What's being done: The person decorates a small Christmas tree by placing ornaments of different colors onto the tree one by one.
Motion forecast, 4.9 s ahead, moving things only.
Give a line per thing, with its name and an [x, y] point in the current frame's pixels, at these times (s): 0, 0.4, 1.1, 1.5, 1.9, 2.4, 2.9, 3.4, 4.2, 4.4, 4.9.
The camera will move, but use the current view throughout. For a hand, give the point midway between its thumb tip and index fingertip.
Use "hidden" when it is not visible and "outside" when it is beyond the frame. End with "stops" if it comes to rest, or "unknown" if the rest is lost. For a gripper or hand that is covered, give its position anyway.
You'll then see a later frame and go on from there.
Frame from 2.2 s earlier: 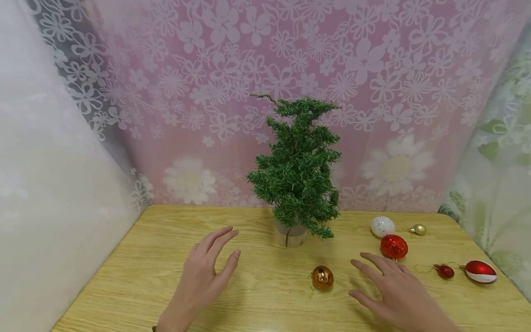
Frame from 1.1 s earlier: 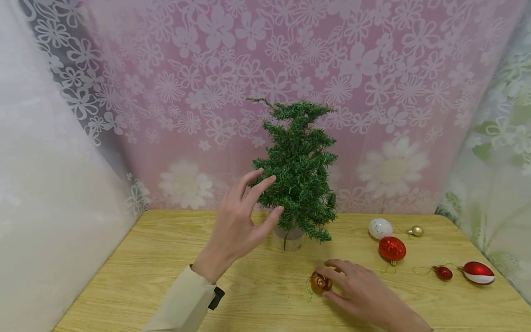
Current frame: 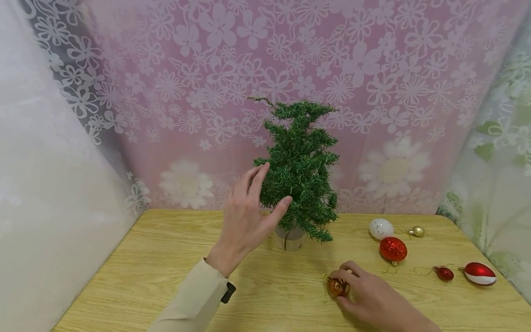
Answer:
shiny copper-gold ball ornament: [337, 286] [349, 276] [365, 255] [368, 242] [367, 233] [359, 225] [347, 216] [338, 213] [328, 220] [325, 224] [319, 231]
left hand: [285, 181] [283, 184] [280, 189] [279, 191] [278, 191] [277, 192] [278, 191] [282, 186] [293, 208] [300, 214] [310, 229]
right hand: [336, 288] [349, 279] [369, 259] [375, 248] [371, 238] [367, 231] [354, 220] [345, 218] [334, 225] [330, 230] [323, 237]

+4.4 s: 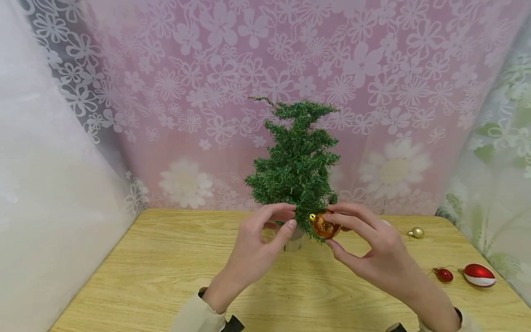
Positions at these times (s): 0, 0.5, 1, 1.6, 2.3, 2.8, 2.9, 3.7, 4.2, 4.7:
shiny copper-gold ball ornament: [326, 225] [320, 232] [321, 233] [326, 234] [328, 238] [331, 242] [334, 243] [343, 249] [343, 251] [339, 253]
left hand: [301, 215] [311, 230] [307, 231] [300, 231] [297, 234] [297, 235] [297, 236] [306, 245] stops
right hand: [331, 231] [324, 238] [325, 239] [328, 239] [327, 244] [326, 249] [331, 252] [322, 245] [320, 247] [319, 251]

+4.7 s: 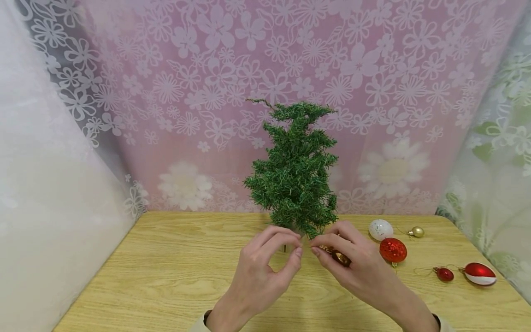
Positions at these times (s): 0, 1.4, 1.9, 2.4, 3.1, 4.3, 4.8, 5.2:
shiny copper-gold ball ornament: [339, 254] [298, 266] [299, 264] [305, 263] [303, 250] [288, 229] [289, 235] [288, 234]
left hand: [306, 248] [299, 252] [293, 257] [292, 254] [294, 229] [283, 204] [286, 212] [277, 204]
right hand: [318, 252] [316, 253] [314, 257] [318, 256] [317, 233] [298, 205] [300, 215] [318, 224]

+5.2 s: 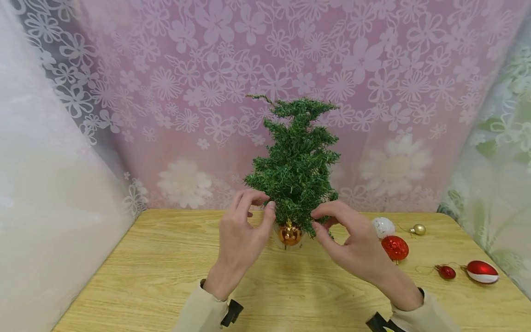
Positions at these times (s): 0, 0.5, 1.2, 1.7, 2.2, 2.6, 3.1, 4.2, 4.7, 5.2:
textured red ball ornament: [395, 248] [395, 248] [395, 248] [395, 249] [399, 253] [401, 255] [398, 250] [395, 233] stops
left hand: [278, 202] [281, 189] [281, 189] [282, 190] [283, 189] [280, 188] [280, 188] [274, 186] [269, 186] [262, 184]
right hand: [319, 223] [382, 224] [392, 238] [389, 246] [397, 252] [397, 252] [394, 249] [402, 230] stops

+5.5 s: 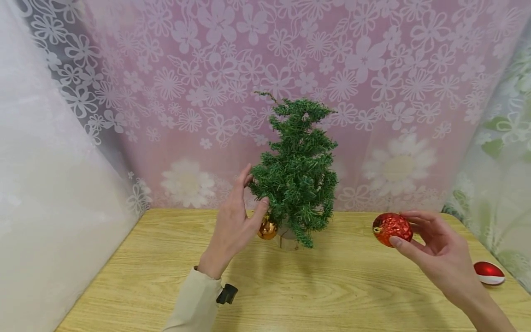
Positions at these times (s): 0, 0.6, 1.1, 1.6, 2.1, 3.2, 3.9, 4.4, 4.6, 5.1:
textured red ball ornament: [392, 230] [389, 231] [381, 235] [371, 239] [359, 247] [349, 254] [354, 253] [359, 258] [358, 262] [364, 269]
left hand: [265, 181] [267, 185] [277, 199] [305, 230] [328, 253] [333, 271] [326, 263] [321, 260] [320, 261] [324, 267]
right hand: [401, 227] [394, 230] [386, 234] [377, 240] [366, 249] [354, 256] [355, 255] [355, 263] [354, 266] [349, 266]

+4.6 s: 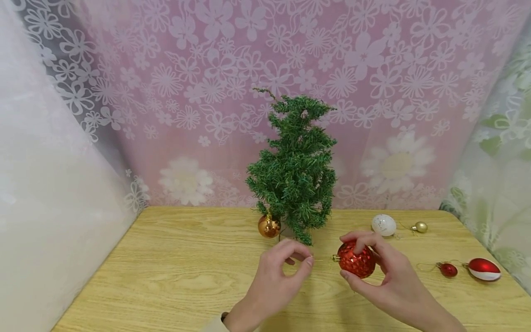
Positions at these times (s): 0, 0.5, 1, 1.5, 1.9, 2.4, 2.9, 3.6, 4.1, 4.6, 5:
textured red ball ornament: [357, 259] [362, 266] [361, 269] [358, 270] [344, 282] [330, 289] [325, 287] [335, 260] [338, 227] [334, 192] [330, 187]
left hand: [319, 259] [323, 265] [328, 268] [327, 268] [326, 269] [323, 273] [321, 268] [329, 238] [331, 199] [326, 165] [325, 160]
right hand: [353, 264] [347, 264] [340, 271] [336, 273] [339, 273] [338, 279] [337, 272] [342, 239] [347, 199] [343, 163] [339, 158]

